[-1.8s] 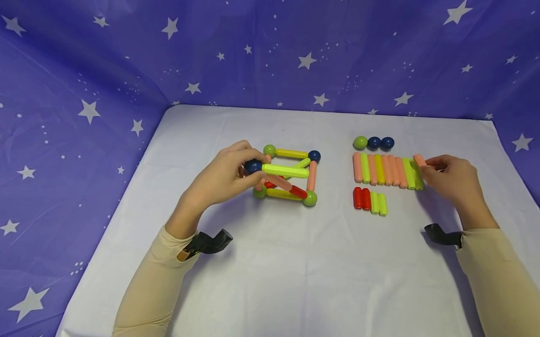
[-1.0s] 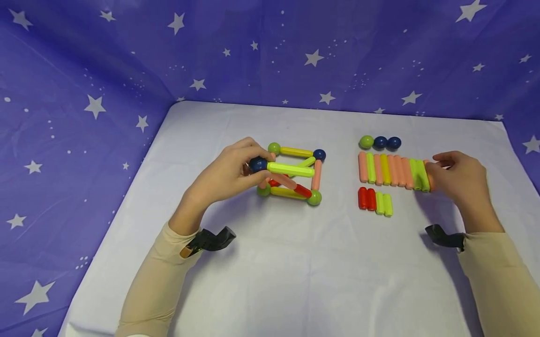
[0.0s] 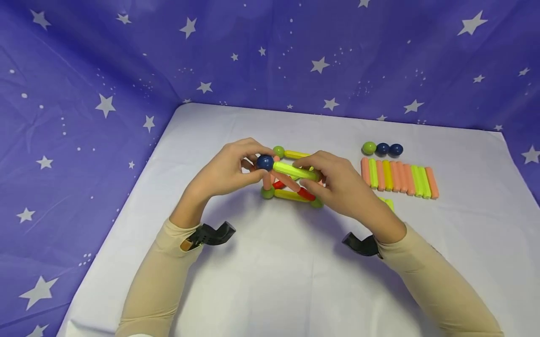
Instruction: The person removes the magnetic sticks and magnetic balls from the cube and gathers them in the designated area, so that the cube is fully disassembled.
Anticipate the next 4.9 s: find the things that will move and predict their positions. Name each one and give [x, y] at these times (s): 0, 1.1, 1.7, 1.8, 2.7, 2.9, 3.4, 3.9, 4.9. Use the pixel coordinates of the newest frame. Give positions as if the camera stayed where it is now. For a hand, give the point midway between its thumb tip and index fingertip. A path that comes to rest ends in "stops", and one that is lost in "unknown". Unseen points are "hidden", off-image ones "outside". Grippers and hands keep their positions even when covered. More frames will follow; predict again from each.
long lime green magnetic stick: [296, 172] [366, 192] [440, 177] [440, 178] [442, 181] stops
long pink magnetic stick: [286, 181] [286, 181] [286, 181] [286, 181] [286, 181] [286, 181] [286, 181] [290, 181] [378, 157]
right hand: [297, 175] [368, 195] [444, 180] [444, 181] [410, 169] [383, 169] [312, 176] [285, 184] [378, 155]

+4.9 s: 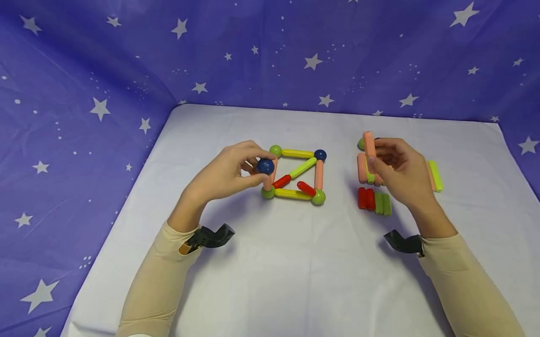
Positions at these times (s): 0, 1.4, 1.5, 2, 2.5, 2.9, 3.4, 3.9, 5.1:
long pink magnetic stick: [370, 153] [442, 172] [442, 173] stops
short red magnetic stick: [306, 188] [306, 188] [306, 188] [306, 188] [305, 191] [308, 209] [346, 194] [397, 199] hidden
left hand: [270, 171] [271, 172] [271, 172] [272, 172] [271, 172] [272, 173] [272, 172] [269, 170] [265, 185]
right hand: [371, 151] [446, 169] [439, 165] [346, 175] [301, 195] [304, 214] [343, 199] [394, 194] [324, 172]

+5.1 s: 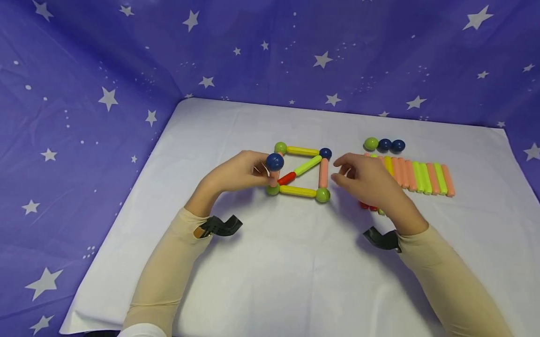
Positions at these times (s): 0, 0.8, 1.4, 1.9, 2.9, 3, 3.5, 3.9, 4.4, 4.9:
dark blue magnetic ball: [274, 162] [276, 164] [348, 158] [407, 145] [411, 148] [412, 148] [414, 148] stops
long pink magnetic stick: [273, 178] [273, 178] [274, 174] [276, 173] [276, 174] [276, 173] [275, 175] [278, 175] [294, 198] [380, 176]
right hand: [332, 171] [271, 162] [344, 156] [400, 141] [408, 147] [409, 146] [389, 138] [283, 173] [290, 198] [383, 177]

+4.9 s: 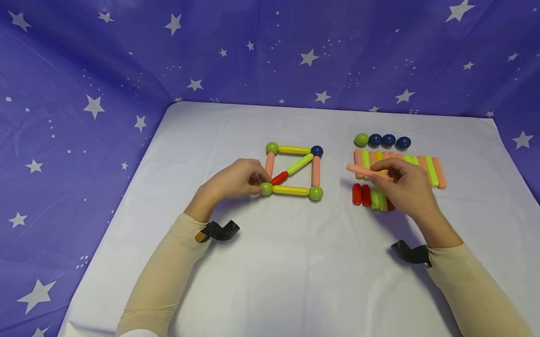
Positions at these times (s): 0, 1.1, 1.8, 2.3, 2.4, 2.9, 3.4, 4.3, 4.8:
long pink magnetic stick: [368, 172] hidden [450, 174] stops
green magnetic ball: [316, 193] [316, 193] [316, 191] [311, 193] [312, 194] [327, 204] [379, 167] [418, 147] [420, 149]

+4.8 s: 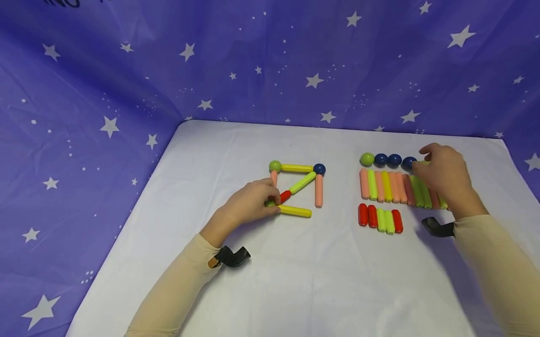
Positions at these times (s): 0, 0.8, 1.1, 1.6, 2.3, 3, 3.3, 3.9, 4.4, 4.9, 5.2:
long pink magnetic stick: [319, 191] [321, 190] [332, 198] [420, 174] [467, 187] [469, 195] stops
long yellow magnetic stick: [294, 212] [294, 212] [294, 212] [294, 212] [294, 212] [294, 212] [294, 212] [290, 214] [325, 214] [407, 172] [452, 172]

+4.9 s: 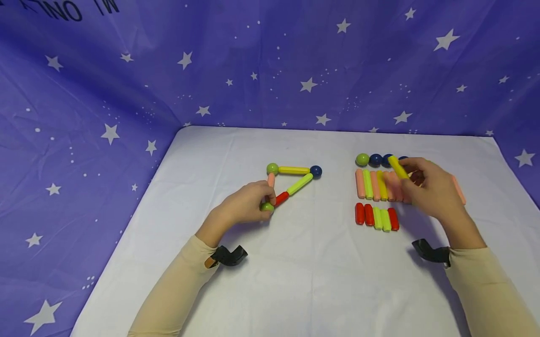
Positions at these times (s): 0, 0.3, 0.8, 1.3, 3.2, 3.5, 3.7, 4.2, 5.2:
long yellow magnetic stick: [399, 170] [442, 169] [462, 185] [465, 191] stops
short red magnetic stick: [281, 198] [281, 198] [281, 198] [281, 198] [373, 203] [413, 213] [403, 219] stops
right hand: [402, 171] [446, 168] [470, 189] [388, 178] [371, 206] [408, 215] [400, 220] [402, 215] [303, 186]

